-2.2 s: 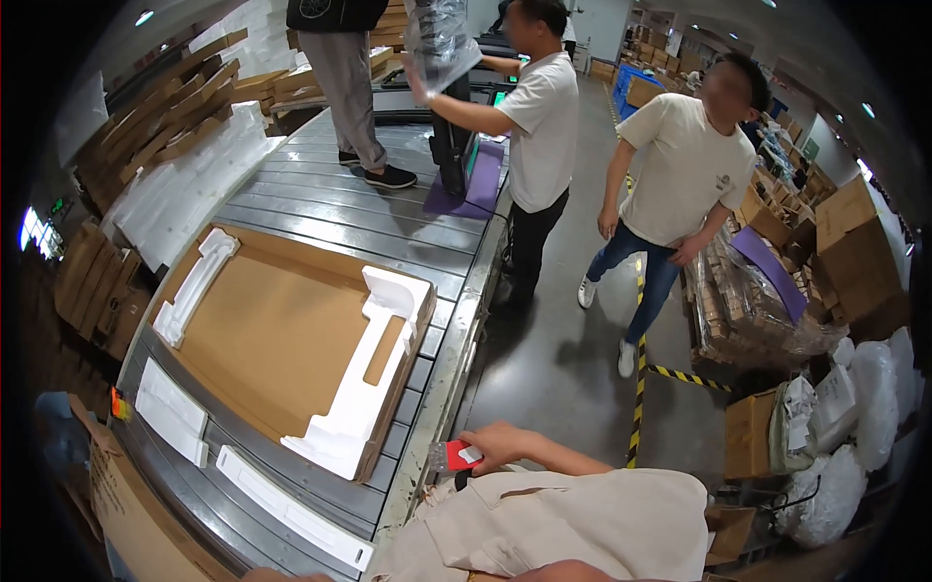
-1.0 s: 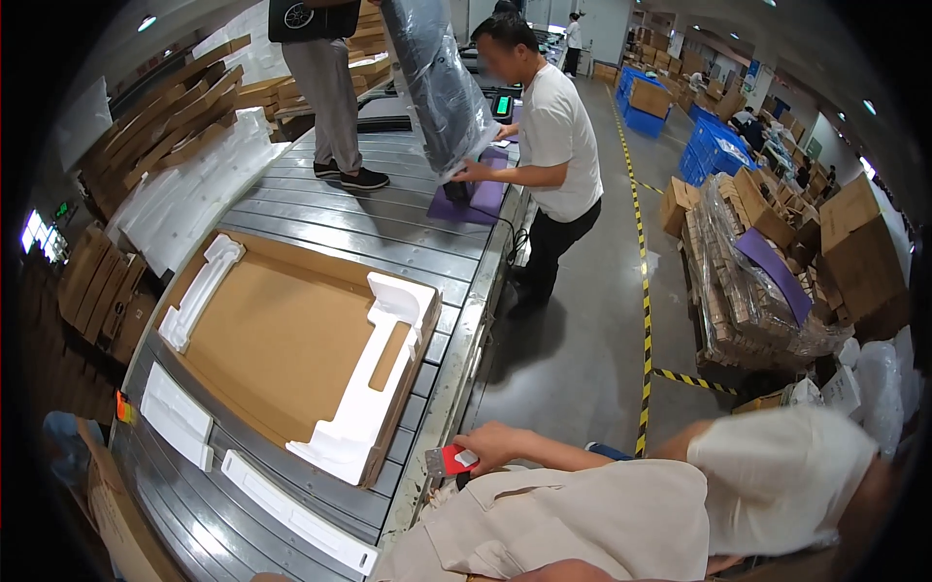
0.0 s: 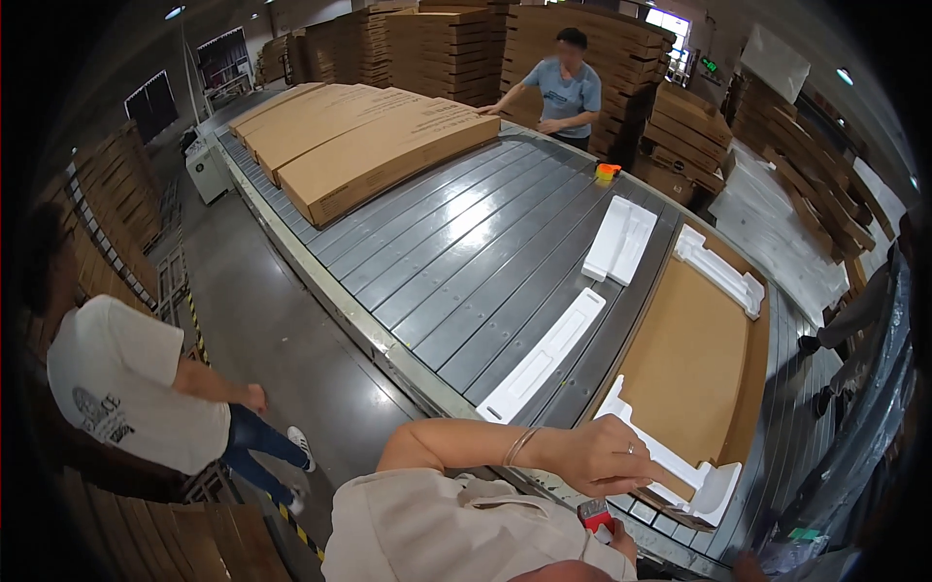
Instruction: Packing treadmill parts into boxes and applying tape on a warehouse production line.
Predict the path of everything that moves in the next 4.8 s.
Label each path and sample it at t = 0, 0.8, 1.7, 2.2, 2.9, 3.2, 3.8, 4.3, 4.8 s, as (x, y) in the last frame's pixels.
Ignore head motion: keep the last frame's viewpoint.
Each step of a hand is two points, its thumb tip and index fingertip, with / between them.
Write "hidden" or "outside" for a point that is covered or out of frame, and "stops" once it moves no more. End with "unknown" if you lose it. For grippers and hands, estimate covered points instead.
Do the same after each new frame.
red tape dispenser: (596, 517) (588, 551) (535, 556) (458, 509) (359, 446) (339, 436) (329, 438) (332, 437) (322, 428)
long white foam strip: (545, 356) (545, 356) (577, 313) (439, 334) (320, 322) (318, 320) (331, 322) (340, 328) (329, 326)
left hand: (640, 482)/(660, 476) (534, 404)/(530, 369) (525, 370)/(530, 345) (425, 371)/(419, 349) (326, 362)/(324, 344) (320, 361)/(320, 345) (325, 360)/(328, 342) (331, 365)/(336, 348) (323, 363)/(327, 346)
right hand: (583, 543)/(612, 524) (570, 567)/(597, 560) (514, 562)/(540, 566) (438, 522)/(470, 514) (345, 466)/(375, 450) (325, 448)/(354, 439) (314, 454)/(345, 445) (316, 455)/(349, 445) (308, 446)/(339, 433)

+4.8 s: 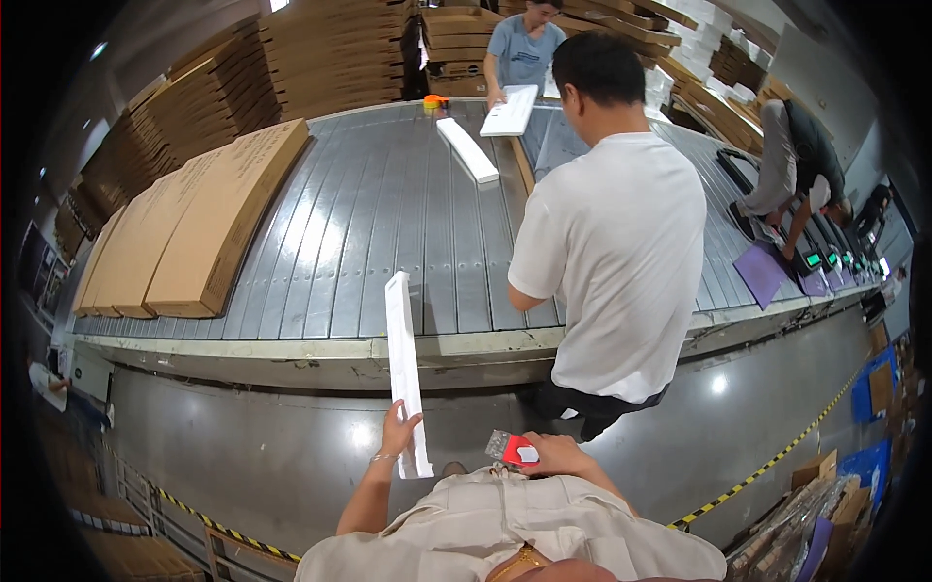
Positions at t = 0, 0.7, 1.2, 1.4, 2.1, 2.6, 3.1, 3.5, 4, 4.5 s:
red tape dispenser: (513, 450) (504, 451) (489, 459) (499, 469) (473, 496) (543, 477) (562, 410) (571, 365) (615, 281) (621, 268)
long white foam strip: (405, 375) (390, 377) (374, 380) (385, 365) (392, 322) (478, 239) (517, 158) (553, 203) (564, 223) (569, 230)
left hand: (420, 416)/(401, 401) (411, 417)/(392, 404) (396, 419)/(375, 403) (402, 410)/(382, 389) (391, 374)/(375, 348) (437, 304)/(428, 266) (484, 199)/(484, 169) (510, 219)/(523, 196) (518, 235)/(531, 215) (512, 197)/(504, 191)
right hand: (524, 473)/(527, 437) (512, 476)/(516, 442) (505, 476)/(503, 448) (517, 474)/(512, 454) (481, 524)/(491, 485) (548, 503)/(559, 469) (562, 433)/(575, 404) (570, 380)/(581, 359) (620, 297)/(616, 275) (630, 278)/(623, 267)

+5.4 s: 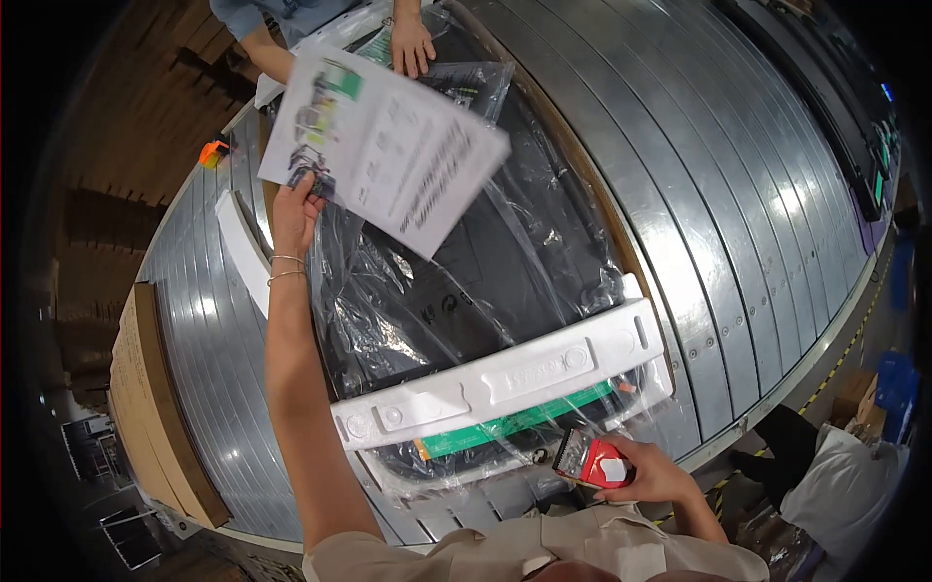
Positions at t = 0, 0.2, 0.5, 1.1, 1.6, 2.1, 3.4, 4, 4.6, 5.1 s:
red tape dispenser: (594, 461) (591, 467) (596, 467) (608, 475) (615, 493) (623, 472) (602, 268) (604, 255) (588, 259) (563, 288)
long white foam strip: (502, 381) (502, 381) (502, 381) (502, 381) (466, 289) (445, 263) (447, 301) (452, 304) (445, 296) (441, 288)
printed product leaflet: (383, 148) (436, 239) (430, 274) (438, 276) (428, 274) stops
left hand: (308, 174)/(310, 168) (371, 221)/(371, 216) (378, 250)/(375, 248) (426, 345)/(415, 291) (445, 366)/(440, 301) (436, 323)/(435, 266) (470, 329)/(475, 285) (373, 342)/(331, 324) (364, 337)/(329, 321) (369, 332)/(331, 315)
right hand: (600, 501)/(599, 444) (600, 505)/(597, 447) (606, 505)/(602, 447) (613, 510)/(612, 456) (623, 527)/(622, 472) (630, 510)/(629, 455) (610, 247)/(589, 235) (607, 229)/(590, 226) (589, 226)/(580, 230) (553, 263)/(549, 246)

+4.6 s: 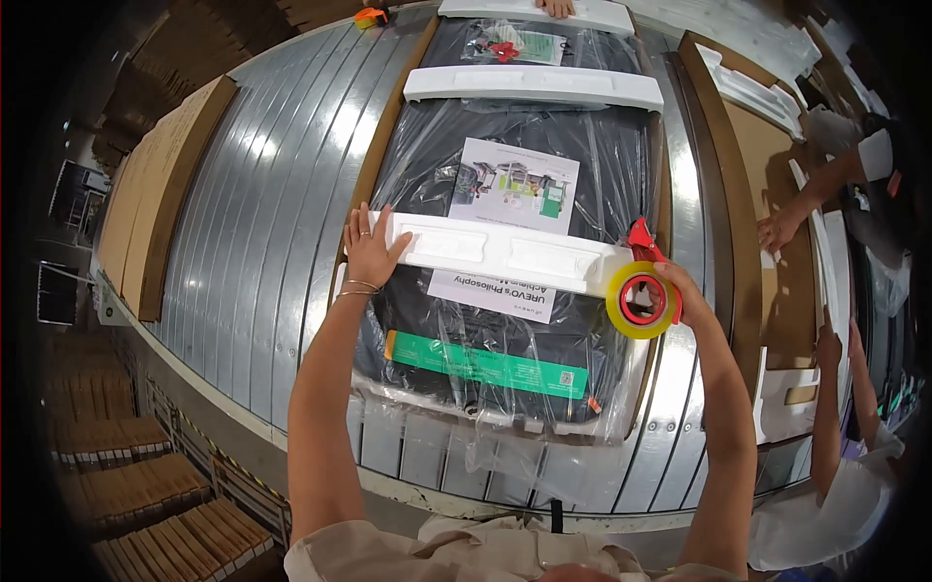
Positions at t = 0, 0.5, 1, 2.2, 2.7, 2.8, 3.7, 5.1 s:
red tape dispenser: (642, 288) (625, 285) (401, 270) (494, 222) (700, 280) (706, 286) (699, 305) hidden
left hand: (407, 236)/(386, 203) (423, 229)/(397, 195) (386, 254)/(400, 262) (366, 247)/(358, 235) (658, 200)/(659, 201) (689, 232)/(681, 237) (660, 265)/(637, 261) (589, 288)/(597, 273)
right hand: (661, 260)/(648, 262) (636, 255)/(631, 248) (405, 316)/(425, 247) (537, 256)/(541, 209) (721, 311)/(714, 263) (725, 316)/(718, 266) (713, 327)/(706, 292) (618, 312)/(627, 292)

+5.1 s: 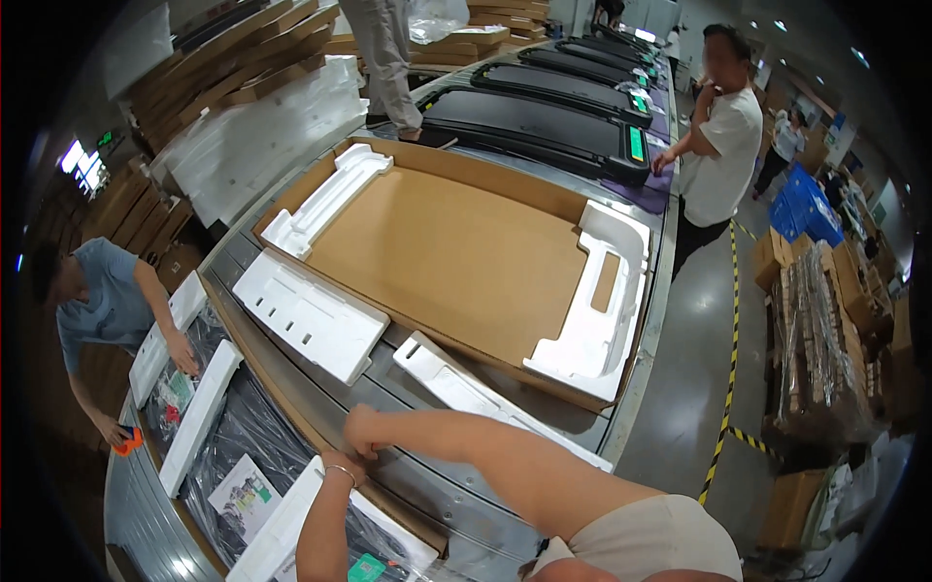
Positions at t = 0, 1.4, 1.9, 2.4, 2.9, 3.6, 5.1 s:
red tape dispenser: hidden outside outside outside (421, 501) (432, 501) (471, 496)
left hand: (360, 464)/(356, 448) outside outside outside (232, 558)/(231, 546) (410, 522)/(401, 523) (421, 549)/(394, 532)
right hand: (373, 459)/(365, 441) outside outside outside (448, 501)/(414, 483) (441, 514)/(425, 504) (473, 517)/(462, 486)

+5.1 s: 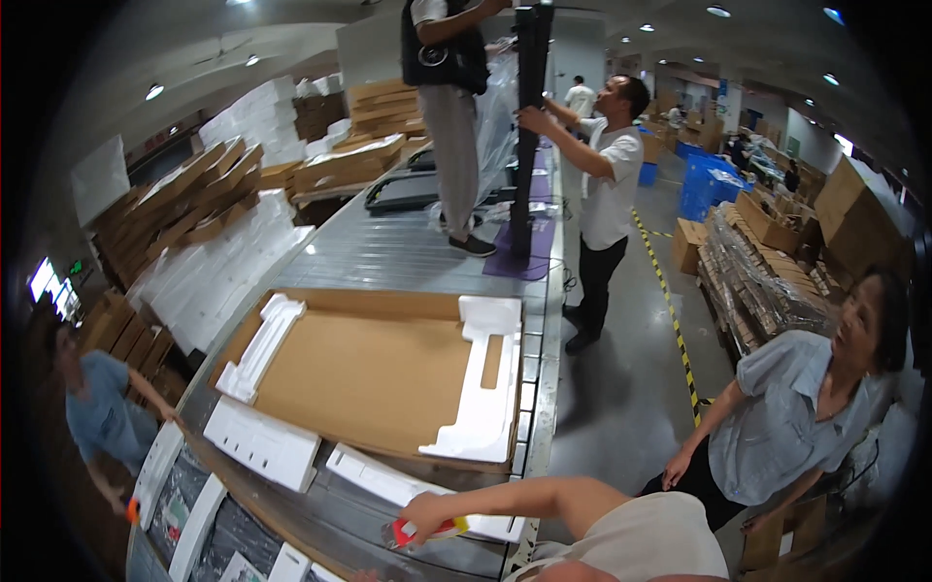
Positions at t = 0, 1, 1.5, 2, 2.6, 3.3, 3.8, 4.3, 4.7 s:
red tape dispenser: (418, 530) (444, 554) (448, 555) (447, 558) (468, 525) (537, 512) (630, 444) (677, 429) (671, 426)
cardboard tray with foam end caps: (379, 371) (379, 371) (379, 371) (379, 371) (379, 371) (379, 371) (379, 371) (367, 393) (386, 374)
left hand: outside/(371, 574) outside outside outside outside outside (504, 436)/(468, 420) (494, 440)/(484, 438) (502, 404)/(494, 403)
right hand: (421, 546)/(411, 524) (454, 565)/(435, 537) (456, 566)/(439, 539) (465, 569)/(443, 546) (493, 536)/(468, 513) (556, 528)/(536, 503) (649, 458)/(629, 436) (690, 439)/(676, 427) (683, 437)/(671, 423)

